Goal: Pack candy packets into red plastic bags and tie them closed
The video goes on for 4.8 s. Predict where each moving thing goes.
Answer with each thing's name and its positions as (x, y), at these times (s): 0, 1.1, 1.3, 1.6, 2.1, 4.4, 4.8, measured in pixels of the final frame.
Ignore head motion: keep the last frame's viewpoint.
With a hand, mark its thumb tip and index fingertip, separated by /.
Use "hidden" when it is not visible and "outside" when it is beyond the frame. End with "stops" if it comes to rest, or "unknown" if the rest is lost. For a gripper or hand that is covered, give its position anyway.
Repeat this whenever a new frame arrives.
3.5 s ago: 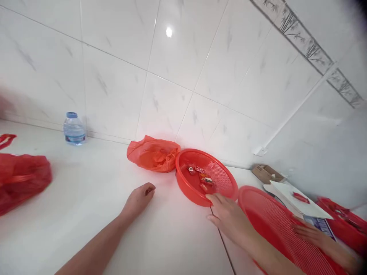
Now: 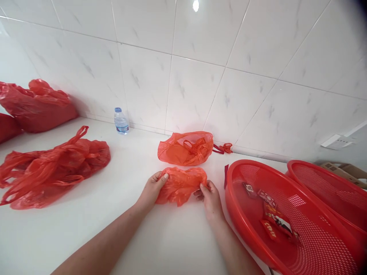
small red plastic bag: (181, 186) (196, 189) (190, 193) (179, 171) (186, 177) (183, 193) (186, 191)
left hand: (172, 177)/(172, 183) (190, 206)/(181, 179) (181, 193)/(182, 180) (150, 176)/(150, 168) (161, 175)/(162, 176) (185, 199)/(190, 191) (170, 203)/(174, 178)
right hand: (197, 183)/(196, 187) (192, 187)/(193, 180) (190, 188)/(190, 184) (209, 184)/(208, 183) (217, 181)/(214, 181) unknown

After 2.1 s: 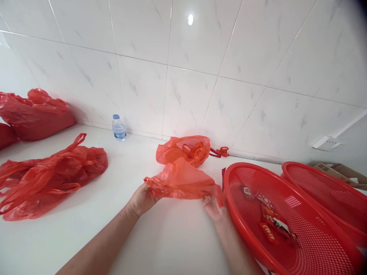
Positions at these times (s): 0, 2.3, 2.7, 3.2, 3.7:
small red plastic bag: (183, 182) (181, 198) (184, 196) (183, 189) (184, 190)
left hand: (159, 180)/(160, 181) (184, 204)/(188, 196) (168, 209)/(172, 183) (180, 205)/(185, 196) (181, 210)/(186, 193)

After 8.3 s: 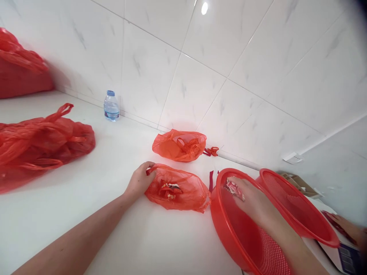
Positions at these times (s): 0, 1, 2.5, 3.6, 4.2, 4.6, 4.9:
small red plastic bag: (177, 189) (172, 189) (173, 199) (208, 225) (192, 210) (208, 218) (207, 215)
handful of red and orange candy packets: (171, 190) (171, 190) (171, 190) (196, 254) (187, 238) (202, 240) (201, 235)
handful of red and white candy packets: hidden (174, 180) (174, 180) (200, 231) (192, 225) (210, 233) (208, 229)
left hand: (155, 171)/(156, 168) (158, 171)/(157, 164) (144, 179)/(140, 169) (164, 130)/(157, 133) (168, 143)/(165, 127) (142, 185)/(142, 161) (167, 207)/(166, 171)

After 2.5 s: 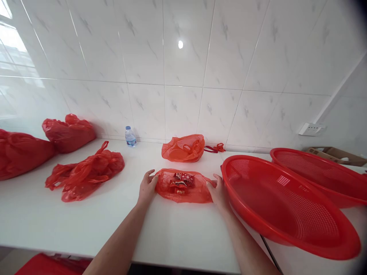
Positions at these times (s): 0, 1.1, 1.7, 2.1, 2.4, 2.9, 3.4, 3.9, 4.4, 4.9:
small red plastic bag: (183, 187) (187, 176) (181, 173) (196, 180) (196, 179) (189, 180) (163, 193) (171, 190) (175, 198) (174, 186)
handful of red and orange candy packets: (179, 186) (186, 195) (179, 188) (195, 193) (194, 191) (188, 192) (161, 204) (170, 201) (173, 214) (169, 200)
handful of red and white candy packets: (184, 178) (191, 187) (184, 184) (199, 189) (198, 187) (192, 188) (167, 200) (175, 196) hidden hidden
left hand: (158, 175)/(156, 171) (156, 133)/(153, 137) (159, 139)/(157, 132) (154, 172)/(152, 160) (175, 187)/(172, 166) (175, 174)/(178, 174) (146, 183)/(152, 179) (146, 178)/(144, 175) (159, 171)/(153, 176) (175, 155)/(168, 158)
right hand: (208, 182)/(213, 175) (229, 140)/(228, 139) (221, 145)/(226, 137) (215, 178)/(225, 160) (221, 212)/(219, 199) (220, 217)/(223, 202) (193, 172)/(191, 165) (202, 167)/(199, 166) (206, 166)/(196, 169) (181, 164)/(175, 160)

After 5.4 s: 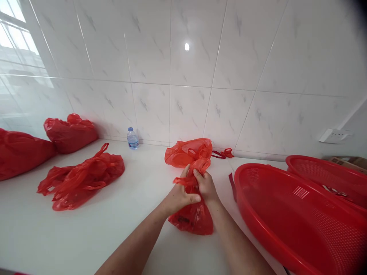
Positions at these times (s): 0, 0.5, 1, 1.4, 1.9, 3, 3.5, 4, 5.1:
small red plastic bag: (193, 208) (191, 212) (191, 213) (192, 214) (197, 207) (155, 203) (34, 147) hidden (69, 176)
left hand: (196, 194)/(195, 175) (185, 180)/(192, 185) (191, 186)/(194, 184) (191, 190)/(196, 189) (201, 206)/(204, 212) (149, 201)/(151, 198) (33, 146)/(14, 141) unknown
right hand: (194, 170)/(191, 175) (202, 174)/(188, 182) (189, 188)/(189, 186) (197, 187)/(192, 182) (207, 182)/(204, 179) (205, 184)/(203, 182) (203, 185)/(201, 183) (202, 184)/(200, 183) (188, 164)/(188, 157)

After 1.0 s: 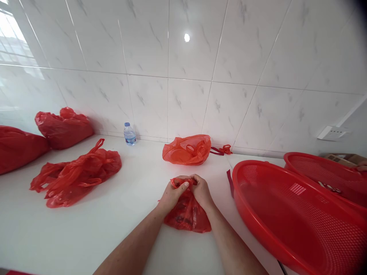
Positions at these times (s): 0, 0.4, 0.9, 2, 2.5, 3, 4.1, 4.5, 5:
small red plastic bag: (188, 208) (189, 208) (195, 202) (154, 196) (24, 141) hidden (64, 171) stops
wide translucent red plastic bag: (186, 150) (186, 150) (186, 150) (186, 150) (186, 150) (186, 150) (190, 149) (199, 151) (189, 149)
left hand: (189, 182)/(192, 180) (189, 186)/(194, 184) (198, 202)/(202, 208) (146, 196)/(149, 194) (18, 140)/outside unknown
right hand: (187, 184)/(187, 182) (195, 182)/(190, 178) (205, 178)/(202, 174) (203, 179)/(202, 178) (201, 180)/(199, 178) (200, 180)/(198, 179) (186, 159)/(187, 152) (196, 155)/(206, 148) (193, 158)/(193, 158)

